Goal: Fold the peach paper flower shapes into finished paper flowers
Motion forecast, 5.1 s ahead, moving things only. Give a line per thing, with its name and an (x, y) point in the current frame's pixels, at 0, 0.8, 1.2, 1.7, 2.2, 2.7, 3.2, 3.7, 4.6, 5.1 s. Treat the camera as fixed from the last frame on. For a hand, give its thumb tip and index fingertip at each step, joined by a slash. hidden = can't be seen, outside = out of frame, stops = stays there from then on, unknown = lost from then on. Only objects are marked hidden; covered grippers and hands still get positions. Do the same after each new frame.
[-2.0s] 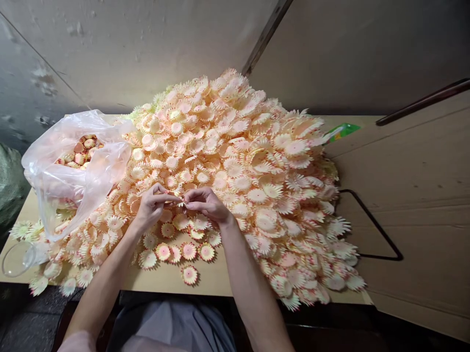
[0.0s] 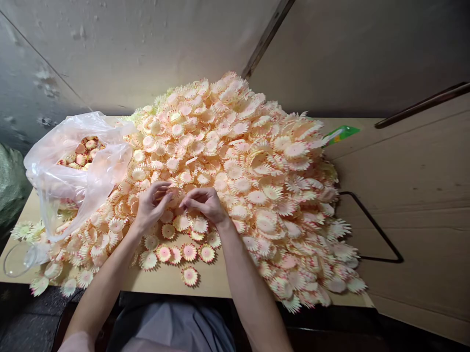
small peach paper flower: (181, 204) (180, 197) (181, 199) (181, 200) (180, 198) (179, 198) (179, 199) (180, 199) (191, 201) (181, 196)
left hand: (174, 196)/(171, 186) (178, 200)/(180, 196) (179, 203)/(179, 196) (172, 198)/(179, 200) (178, 200)/(180, 201) (178, 200)/(180, 203) (178, 198)/(180, 200) (177, 197)/(178, 200) (172, 193)/(173, 192) (176, 197)/(180, 195)

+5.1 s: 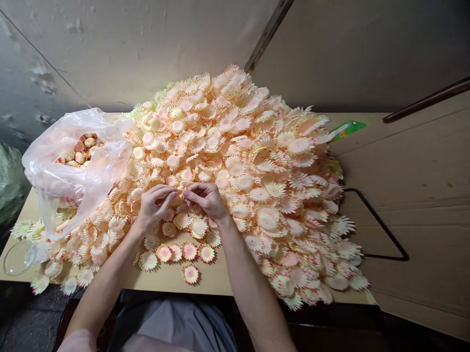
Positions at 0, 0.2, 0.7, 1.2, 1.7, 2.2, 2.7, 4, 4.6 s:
small peach paper flower: (181, 194) (181, 197) (185, 199) (178, 198) (176, 199) (180, 199) (178, 198) (185, 196) (187, 183)
left hand: (176, 195)/(180, 193) (175, 194)/(176, 194) (175, 196)/(177, 195) (172, 195)/(171, 193) (171, 198)/(177, 184) (173, 199)/(181, 189) (174, 199)/(182, 191) (175, 199)/(179, 196) (165, 185)/(163, 180)
right hand: (183, 195)/(185, 198) (186, 198)/(189, 203) (192, 202)/(199, 206) (181, 200)/(184, 202) (180, 202)/(181, 204) (186, 203)/(189, 206) (178, 201)/(179, 200) (194, 198)/(195, 202) (199, 177)/(191, 185)

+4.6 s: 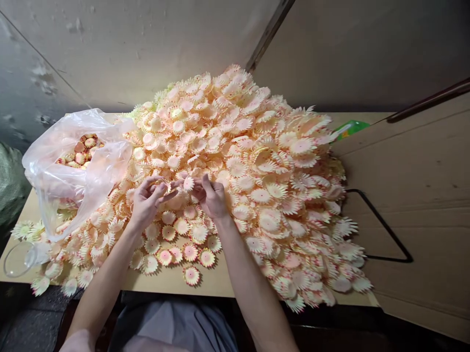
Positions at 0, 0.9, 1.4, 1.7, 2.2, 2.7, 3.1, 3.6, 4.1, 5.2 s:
small peach paper flower: (189, 184) (183, 196) (181, 194) (181, 196) (181, 196) (181, 195) (183, 195) stops
left hand: (166, 186)/(164, 181) (180, 197)/(183, 187) (179, 195)/(180, 191) (180, 195)/(180, 193) (180, 196)/(181, 195) (179, 196)/(180, 195) (179, 196)/(180, 195) (180, 197)/(180, 196) (181, 199)/(181, 196) (182, 201)/(183, 196)
right hand: (201, 178)/(192, 186) (186, 198)/(183, 195) (183, 197)/(181, 196) (182, 202)/(181, 197) (181, 204)/(181, 198) (182, 203)/(183, 198) (183, 200)/(190, 198) (183, 202)/(188, 199) (183, 203)/(189, 199) (186, 198)/(188, 195)

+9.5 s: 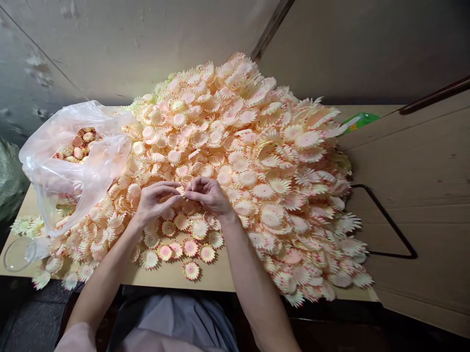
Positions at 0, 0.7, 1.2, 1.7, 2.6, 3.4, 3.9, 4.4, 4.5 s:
small peach paper flower: (182, 189) (177, 192) (178, 191) (180, 188) (177, 191) (173, 196) (175, 191) (173, 189) (167, 187)
left hand: (180, 198)/(180, 196) (184, 202)/(180, 194) (179, 194)/(175, 191) (177, 192)/(179, 185) (171, 188)/(171, 203) (174, 191)/(170, 208) (169, 185)/(175, 198) (173, 187)/(168, 190) (170, 186)/(166, 189)
right hand: (185, 195)/(194, 193) (183, 196)/(183, 191) (181, 195)/(181, 191) (184, 189)/(185, 186) (183, 190)/(184, 187) (175, 199)/(179, 190) (178, 195)/(177, 193) (202, 174)/(205, 176) (216, 167)/(220, 170)

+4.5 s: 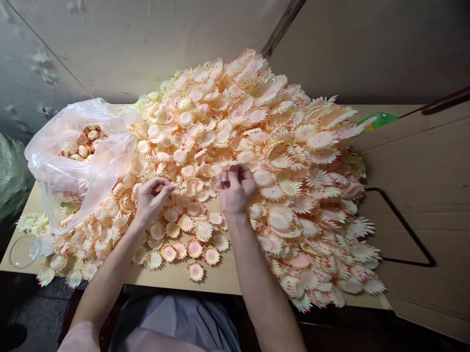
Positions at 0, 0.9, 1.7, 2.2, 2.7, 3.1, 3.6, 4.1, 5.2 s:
small peach paper flower: (173, 187) (180, 191) (181, 192) (182, 190) (186, 191) (182, 192) (183, 192) (181, 195) (177, 196)
left hand: (176, 187)/(171, 189) (182, 189)/(177, 203) (185, 194)/(180, 200) (186, 193)/(179, 200) (189, 195)/(178, 201) (186, 195)/(180, 197) (182, 191)/(177, 198) (185, 194)/(176, 204) (186, 199)/(170, 206)
right hand: (223, 168)/(227, 170) (181, 201)/(185, 187) (182, 193)/(182, 192) (184, 196)/(183, 193) (190, 184)/(192, 185) (203, 175)/(203, 180) (184, 194)/(186, 191) (182, 200)/(181, 198) (179, 200)/(176, 201)

